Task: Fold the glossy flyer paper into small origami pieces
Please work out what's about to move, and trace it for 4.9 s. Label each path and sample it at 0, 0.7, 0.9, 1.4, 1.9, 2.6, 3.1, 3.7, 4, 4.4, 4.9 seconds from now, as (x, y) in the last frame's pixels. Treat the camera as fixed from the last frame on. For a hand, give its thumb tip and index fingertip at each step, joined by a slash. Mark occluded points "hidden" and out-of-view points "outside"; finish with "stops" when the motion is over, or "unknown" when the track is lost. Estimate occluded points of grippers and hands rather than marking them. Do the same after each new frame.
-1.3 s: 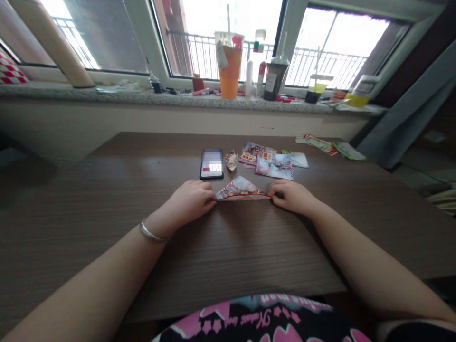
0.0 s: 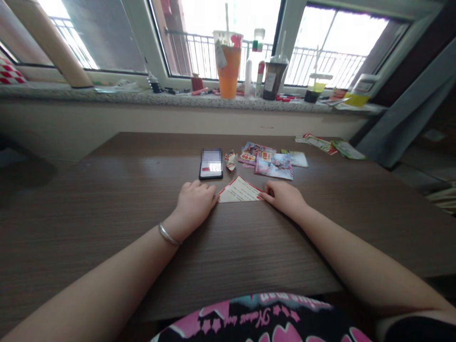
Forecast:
left hand: (220, 195)/(211, 198) (223, 197)/(223, 191) (221, 196)/(222, 195) (222, 199)/(227, 203) (230, 215)/(233, 211) (235, 215)/(241, 209) (240, 221)/(239, 214) (233, 203)/(227, 212) (232, 202)/(223, 211) (227, 201)/(220, 207) (226, 200)/(220, 206)
right hand: (260, 194)/(268, 197) (263, 190)/(265, 188) (263, 193)/(263, 193) (260, 204)/(258, 206) (257, 210)/(254, 210) (256, 207)/(249, 205) (252, 208)/(248, 209) (254, 206)/(248, 205) stops

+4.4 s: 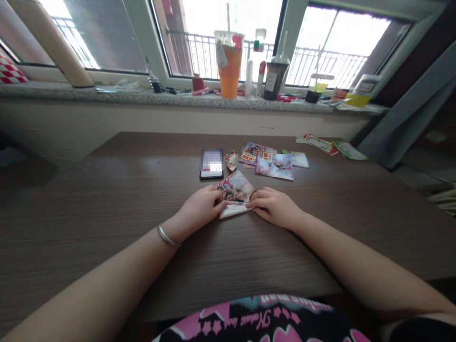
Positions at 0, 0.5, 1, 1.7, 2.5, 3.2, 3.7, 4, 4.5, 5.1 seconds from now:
left hand: (227, 202)/(220, 208) (226, 201)/(220, 207) (225, 201)/(220, 206) (226, 206)/(225, 208) (224, 206)/(230, 200) (227, 205)/(227, 201) (230, 210)/(235, 199) (231, 212)/(235, 201) (237, 218)/(244, 202) (237, 218)/(245, 205)

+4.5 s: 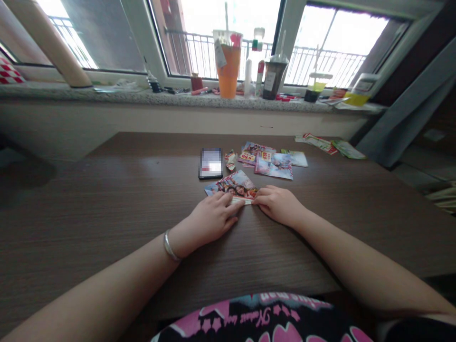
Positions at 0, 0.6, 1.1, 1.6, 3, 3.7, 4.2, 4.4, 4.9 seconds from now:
left hand: (238, 218)/(245, 202) (238, 218)/(245, 205) (239, 219)/(246, 206) (240, 219)/(247, 206) (235, 222)/(241, 212) (242, 218)/(247, 207) (233, 216)/(239, 209) (229, 215)/(236, 211) (221, 216)/(232, 212)
right hand: (258, 203)/(253, 206) (257, 203)/(252, 206) (255, 206)/(248, 205) (254, 207)/(245, 203) (272, 200)/(268, 207) (259, 205)/(251, 208) stops

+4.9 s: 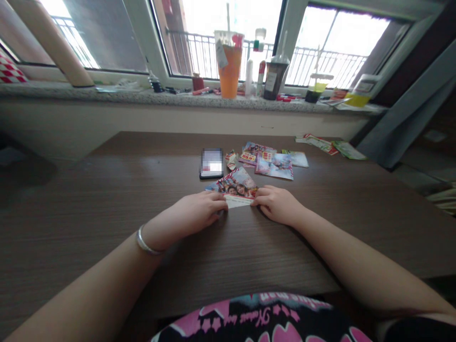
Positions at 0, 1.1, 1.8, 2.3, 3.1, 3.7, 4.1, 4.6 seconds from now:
glossy square flyer sheet: (238, 187) (238, 188) (239, 208) (241, 200) (245, 196) (248, 194) stops
left hand: (218, 215)/(230, 211) (224, 214)/(233, 204) (230, 217)/(231, 203) (234, 221)/(236, 202) (232, 208)/(239, 205) (232, 220)/(242, 205) (236, 231)/(243, 202) (238, 235)/(244, 205)
right hand: (260, 204)/(252, 208) (259, 204)/(250, 206) (256, 202)/(249, 198) (255, 207)/(246, 203) (254, 220)/(243, 207) (254, 206)/(253, 208) (257, 196)/(261, 202) (258, 194)/(263, 198)

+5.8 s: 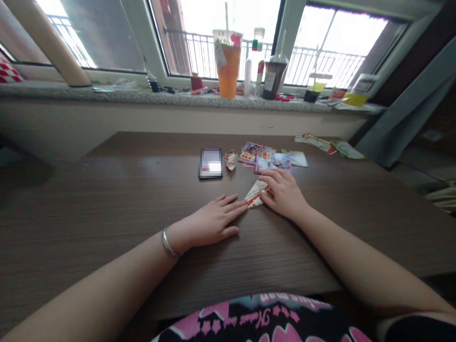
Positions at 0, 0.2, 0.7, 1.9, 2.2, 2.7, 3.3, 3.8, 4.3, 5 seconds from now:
left hand: (239, 231)/(249, 208) (240, 232)/(250, 207) (239, 231)/(251, 207) (242, 222)/(247, 211) (239, 223)/(243, 213) (236, 218)/(242, 215) (235, 220)/(246, 211) (238, 220)/(247, 211) (239, 217)/(249, 209) (233, 218)/(243, 214)
right hand: (261, 192)/(259, 180) (254, 200)/(253, 200) (253, 199)/(257, 200) (251, 198)/(256, 199) (252, 198)/(257, 199) (253, 199)/(258, 200) (251, 202)/(258, 201) stops

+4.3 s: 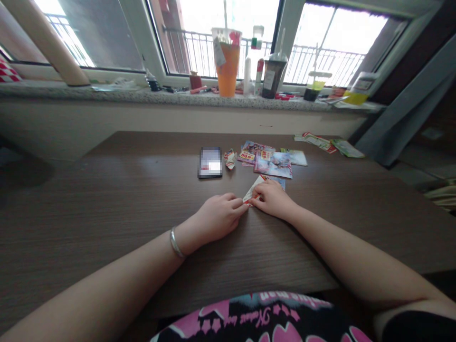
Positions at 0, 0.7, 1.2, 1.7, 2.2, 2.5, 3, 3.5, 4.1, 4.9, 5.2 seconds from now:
left hand: (240, 216)/(250, 208) (234, 217)/(244, 213) (229, 215)/(243, 213) (234, 217)/(249, 213) (238, 222)/(246, 216) (240, 221)/(247, 215) (240, 222)/(251, 214) (241, 221)/(253, 213) (240, 222)/(253, 216) (241, 223)/(253, 219) (241, 222)/(249, 221)
right hand: (249, 200)/(254, 200) (250, 201)/(256, 201) (251, 202)/(257, 201) (248, 207)/(253, 204) (249, 201)/(252, 190) (249, 200)/(253, 196) (250, 205)/(254, 195) (254, 200)/(259, 189) (263, 189)/(266, 184) (271, 185)/(270, 185) (264, 184)/(260, 184)

